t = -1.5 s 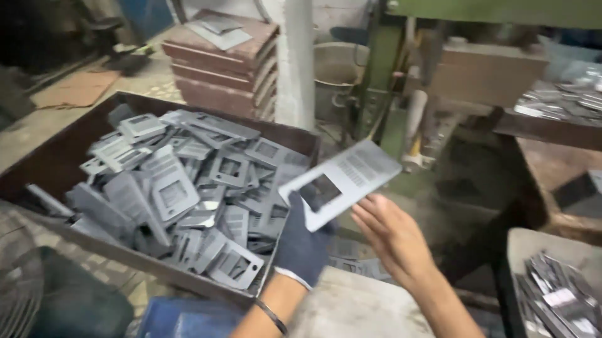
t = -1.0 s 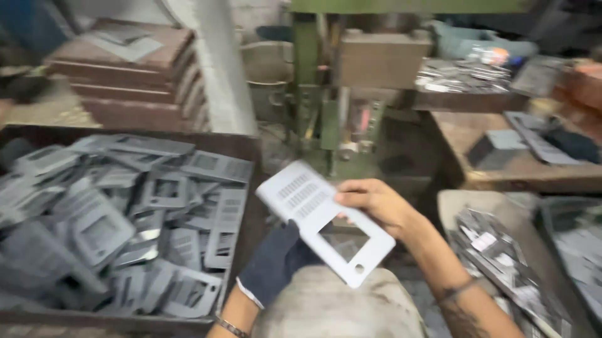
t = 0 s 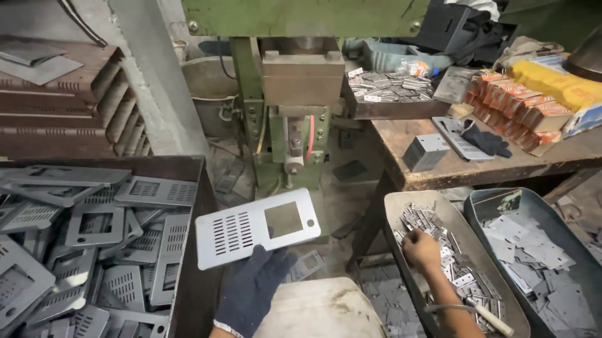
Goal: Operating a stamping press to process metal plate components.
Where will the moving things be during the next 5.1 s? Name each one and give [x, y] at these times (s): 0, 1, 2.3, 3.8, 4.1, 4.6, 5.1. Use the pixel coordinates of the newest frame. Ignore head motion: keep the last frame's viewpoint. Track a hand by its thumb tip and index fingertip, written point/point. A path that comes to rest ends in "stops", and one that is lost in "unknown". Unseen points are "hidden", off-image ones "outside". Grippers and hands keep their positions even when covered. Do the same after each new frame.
grey vented metal panel with square window: [258, 228] [275, 213] [263, 197] [265, 180] [266, 165] [272, 131] [266, 131]
small metal hinge: hidden [303, 224] [295, 211] [297, 189] [298, 173] [299, 131] [299, 135]
left hand: [260, 248]/[269, 234] [276, 256]/[284, 241] [263, 224]/[265, 208] [263, 203]/[266, 190] [264, 187]/[267, 179] [271, 142]/[267, 138] [271, 142]/[265, 138]
right hand: [406, 238]/[408, 236] [314, 219]/[317, 215] [324, 221]/[321, 219] [328, 198]/[325, 200] [329, 180]/[326, 184] [326, 136]/[328, 141] [325, 136]/[323, 140]

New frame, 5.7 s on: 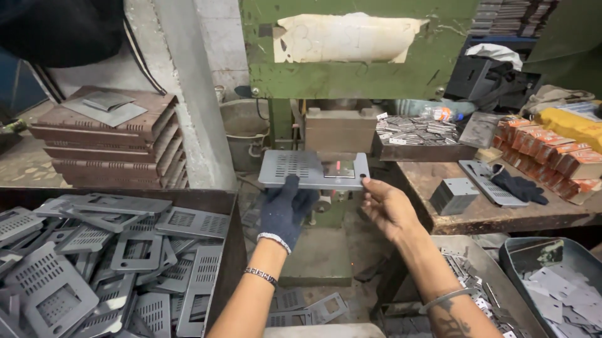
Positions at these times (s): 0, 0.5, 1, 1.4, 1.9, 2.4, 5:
grey vented metal panel with square window: [313, 171] [313, 175] [314, 171] [313, 170] [307, 174] [294, 175] [336, 265]
small metal hinge: [340, 173] [342, 178] [342, 175] [340, 175] [333, 178] [319, 178] [318, 282]
left hand: [293, 180]/[292, 177] [298, 183]/[294, 178] [296, 181]/[294, 177] [296, 182]/[294, 181] [287, 185]/[285, 185] [272, 186]/[273, 184] [309, 309]/[315, 288]
right hand: [367, 182]/[367, 184] [373, 183]/[371, 185] [373, 185]/[374, 187] [371, 184]/[372, 188] [365, 184]/[366, 187] [350, 182]/[350, 185] [410, 200]/[435, 169]

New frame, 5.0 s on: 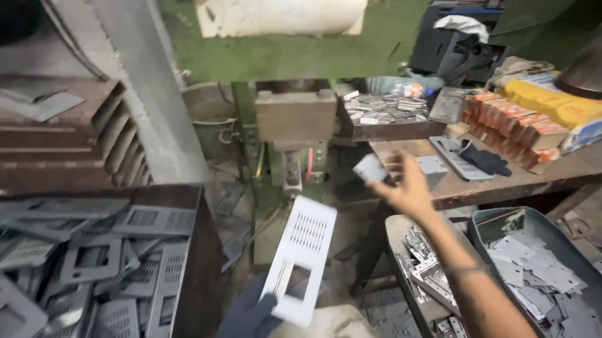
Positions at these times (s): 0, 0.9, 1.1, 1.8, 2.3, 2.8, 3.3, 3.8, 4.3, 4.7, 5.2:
grey vented metal panel with square window: [299, 258] [311, 238] [309, 241] [306, 239] [307, 236] [314, 216] [319, 179] [307, 174] stops
small metal hinge: [281, 278] [290, 253] [286, 251] [279, 245] [280, 243] [286, 222] [293, 180] [279, 175] [275, 178] [282, 172] [278, 176]
small square metal cover plate: [371, 170] [312, 260] [305, 263] [297, 259] [298, 257] [304, 238] [312, 194] [298, 187] [295, 186] [301, 179] [301, 181]
left hand: [272, 308]/[279, 284] [285, 271]/[292, 251] [278, 267]/[286, 252] [267, 259]/[268, 247] [268, 258]/[269, 244] [273, 237]/[275, 228] [286, 191]/[293, 191] [272, 187]/[280, 191] [265, 191]/[274, 194] [270, 180]/[280, 187] [263, 191]/[274, 187]
right hand: [372, 186]/[396, 152] [326, 244]/[326, 237] [323, 248]/[325, 242] [315, 251]/[316, 243] [317, 248]/[318, 239] [326, 230]/[329, 212] [332, 182]/[330, 172] [316, 172]/[314, 166] [316, 172]/[314, 166] [321, 165]/[321, 160] [320, 166]/[317, 159]

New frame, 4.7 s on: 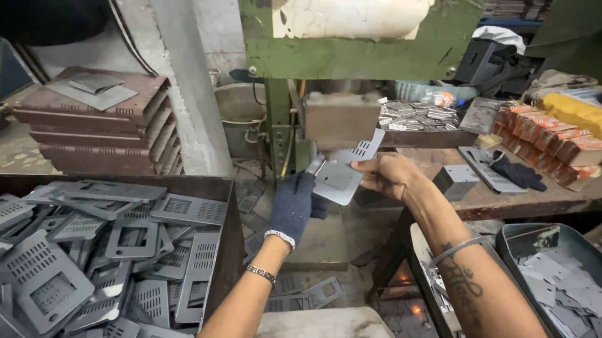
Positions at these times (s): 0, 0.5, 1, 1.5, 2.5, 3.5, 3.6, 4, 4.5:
flat hand file with pale handle: [476, 335] [476, 335] [476, 335] [476, 335] [476, 335] [350, 187] [347, 182] [333, 162] [338, 188]
left hand: [309, 174]/[317, 182] [302, 183]/[311, 181] [309, 178]/[317, 175] [310, 174]/[318, 175] [237, 251]/[217, 228] [293, 165]/[295, 167] [303, 153]/[307, 156] [303, 137]/[304, 140] [306, 160]/[310, 166]
right hand: [356, 164]/[356, 159] [357, 164]/[353, 157] [362, 159]/[362, 154] [365, 154]/[362, 153] unknown

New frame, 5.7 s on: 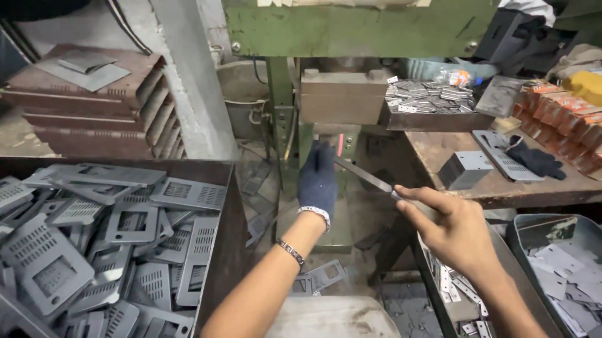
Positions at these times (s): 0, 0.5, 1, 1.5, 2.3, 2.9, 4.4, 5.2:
flat hand file with pale handle: [372, 179] [349, 166] [338, 139] [339, 163] [327, 139] [325, 145] [336, 172] [336, 164]
left hand: [323, 148]/[325, 145] [304, 133]/[308, 134] [306, 111]/[306, 118] [300, 131]/[316, 143] [302, 107]/[299, 110] [303, 116]/[302, 116] [309, 137]/[309, 142] [311, 134]/[312, 137]
right hand: [396, 202]/[395, 184] [370, 190]/[370, 174] [355, 165]/[357, 155] [356, 189]/[356, 175] [340, 161]/[339, 150] [342, 174]/[342, 165] [354, 210]/[353, 189] [353, 199]/[353, 179]

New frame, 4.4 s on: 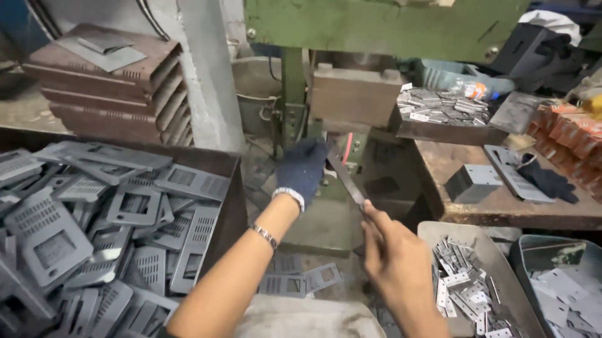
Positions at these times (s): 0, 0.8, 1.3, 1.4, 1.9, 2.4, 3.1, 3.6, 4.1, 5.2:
flat hand file with pale handle: [349, 183] [350, 175] [357, 190] [349, 185] [385, 203] [419, 287] [390, 292] [385, 289] [379, 284] [373, 199]
left hand: [324, 144]/[323, 149] [326, 142]/[327, 145] [334, 148]/[336, 162] [326, 143]/[324, 146] [321, 146]/[328, 153] [338, 155]/[342, 159] [345, 154]/[346, 162] [344, 153]/[336, 165] [320, 169]/[318, 168] [356, 178]/[337, 170]
right hand: [364, 224]/[365, 202] [364, 212]/[365, 192] [371, 231]/[375, 208] [363, 219]/[365, 201] [398, 239]/[402, 220] [436, 329]/[440, 317] [412, 328]/[408, 319] unknown

